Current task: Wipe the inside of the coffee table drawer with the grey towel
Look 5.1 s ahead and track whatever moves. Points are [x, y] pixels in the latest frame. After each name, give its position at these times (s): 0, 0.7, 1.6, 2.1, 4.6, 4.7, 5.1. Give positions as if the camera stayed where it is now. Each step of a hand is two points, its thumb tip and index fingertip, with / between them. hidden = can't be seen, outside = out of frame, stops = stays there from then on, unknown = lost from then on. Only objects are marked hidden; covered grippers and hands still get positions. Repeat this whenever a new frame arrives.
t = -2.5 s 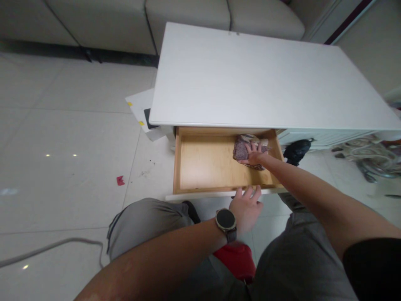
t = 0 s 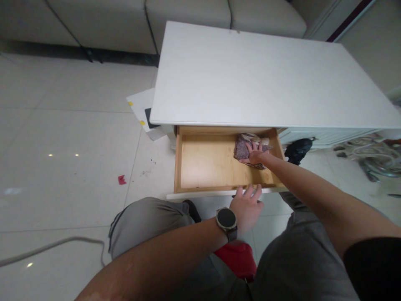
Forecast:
grey patterned towel: [250, 150] [250, 149] [197, 148] [224, 163] [197, 152] [214, 150] [265, 142]
right hand: [237, 162]/[246, 142] [240, 159]/[245, 143] [185, 164]/[186, 147] [223, 177]/[218, 162] [205, 163]/[193, 153] [222, 160]/[211, 151] [270, 154]/[260, 143]

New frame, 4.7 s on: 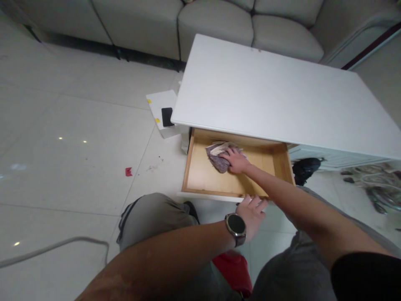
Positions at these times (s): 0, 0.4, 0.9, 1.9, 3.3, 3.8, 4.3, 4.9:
grey patterned towel: [222, 156] [273, 156] [310, 178] [280, 170] [264, 169] [266, 176] [267, 182] [254, 180]
left hand: [259, 214]/[261, 217] [259, 214]/[260, 215] [255, 205]/[259, 204] unknown
right hand: [229, 167]/[219, 156] [277, 168]/[269, 156] [316, 181]/[301, 167] [279, 176]/[273, 161] [263, 178]/[260, 161] unknown

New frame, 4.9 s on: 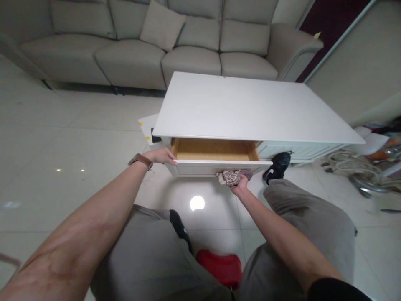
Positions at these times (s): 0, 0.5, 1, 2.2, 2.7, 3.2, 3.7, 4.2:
grey patterned towel: [233, 177] [267, 167] [218, 158] hidden [228, 167] [220, 166] [211, 164] [225, 161]
right hand: [236, 174]/[234, 171] [262, 161]/[257, 157] [214, 167]/[214, 155] unknown

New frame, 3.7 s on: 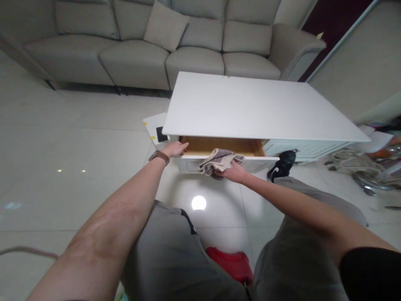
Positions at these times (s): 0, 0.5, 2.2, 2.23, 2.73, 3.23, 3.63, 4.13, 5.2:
grey patterned towel: [219, 162] [233, 159] [260, 157] stops
left hand: [189, 144]/[186, 153] [188, 144]/[186, 151] [184, 151]/[184, 151] [184, 151]/[185, 151] [184, 151]/[184, 150] [184, 149]/[184, 150] [185, 149]/[184, 150] [185, 149]/[184, 150] [183, 152]/[184, 151]
right hand: [222, 172]/[214, 171] [232, 166]/[226, 152] [259, 163]/[260, 152] stops

